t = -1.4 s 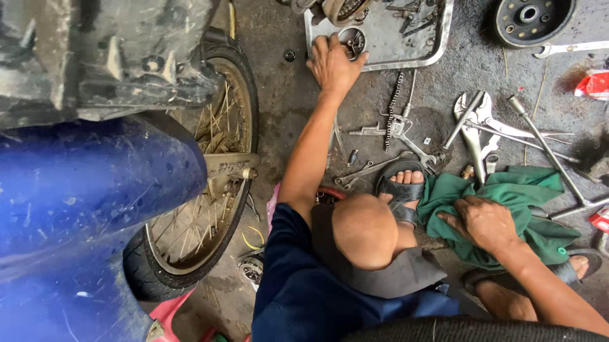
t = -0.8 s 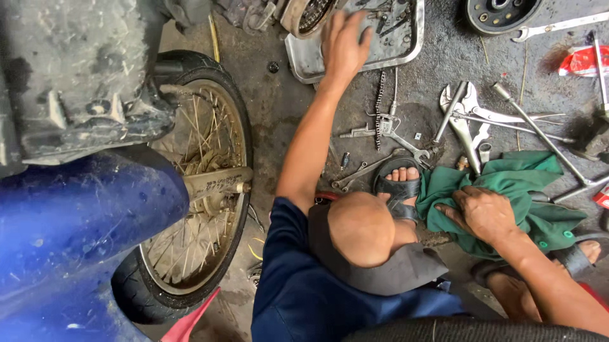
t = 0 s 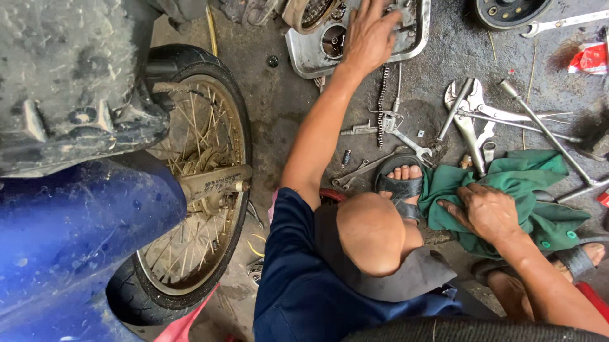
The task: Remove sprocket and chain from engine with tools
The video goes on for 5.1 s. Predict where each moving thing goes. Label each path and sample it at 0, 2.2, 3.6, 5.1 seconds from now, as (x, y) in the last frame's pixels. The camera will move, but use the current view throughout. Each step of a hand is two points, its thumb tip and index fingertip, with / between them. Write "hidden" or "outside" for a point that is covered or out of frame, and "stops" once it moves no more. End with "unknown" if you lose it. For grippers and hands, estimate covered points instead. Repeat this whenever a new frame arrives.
small metal clip: hidden hidden (423, 76) (430, 63)
left hand: (392, 37)/(398, 16) (403, 41)/(403, 34) (425, 77)/(423, 62) (425, 73)/(426, 57)
right hand: (442, 206)/(466, 202) (467, 183)/(469, 179) (432, 173)/(458, 142) (426, 194)/(463, 139)

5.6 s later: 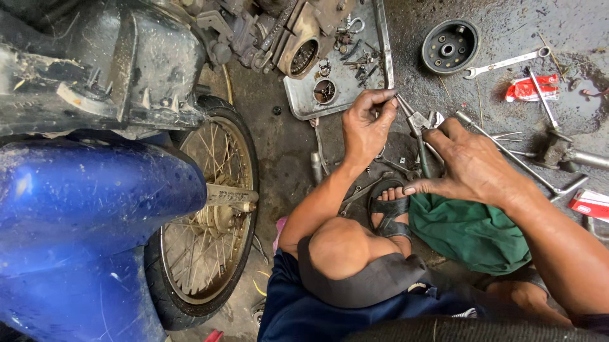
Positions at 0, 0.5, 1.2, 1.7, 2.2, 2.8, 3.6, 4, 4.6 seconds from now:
green-handled needle-nose pliers: (418, 125) (434, 87) outside outside outside (443, 181) stops
small metal clip: (396, 94) (400, 36) hidden hidden hidden hidden hidden hidden hidden
small dark metal part: hidden hidden hidden hidden hidden hidden (353, 63) (393, 86) hidden
left hand: (394, 102)/(394, 95) (394, 52)/(397, 35) outside outside outside (349, 90)/(348, 88) (356, 66)/(358, 65) (384, 84)/(386, 79) (370, 95)/(372, 88)
right hand: (409, 196)/(432, 149) (418, 139)/(432, 121) (400, 37)/(400, 20) (393, 35)/outside outside (465, 191)/(465, 182) (443, 181)/(449, 173) (397, 91)/(400, 81) outside

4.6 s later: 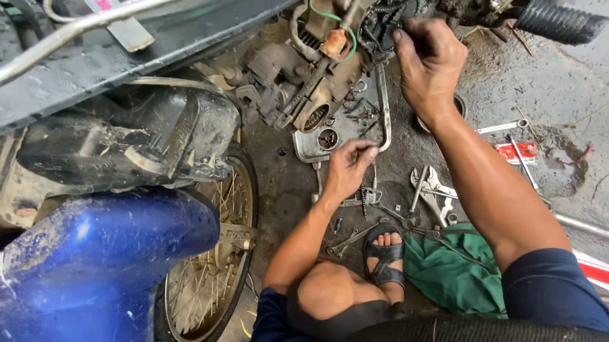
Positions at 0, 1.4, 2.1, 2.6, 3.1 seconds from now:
left hand: (374, 152)/(376, 145) (368, 171)/(369, 168) (365, 172)/(366, 170) (365, 174)/(367, 171) (371, 178)/(372, 174)
right hand: (400, 33)/(406, 37) (394, 14)/(405, 37) (390, 28)/(403, 19) (404, 26)/(403, 26) (431, 122)/(460, 122)

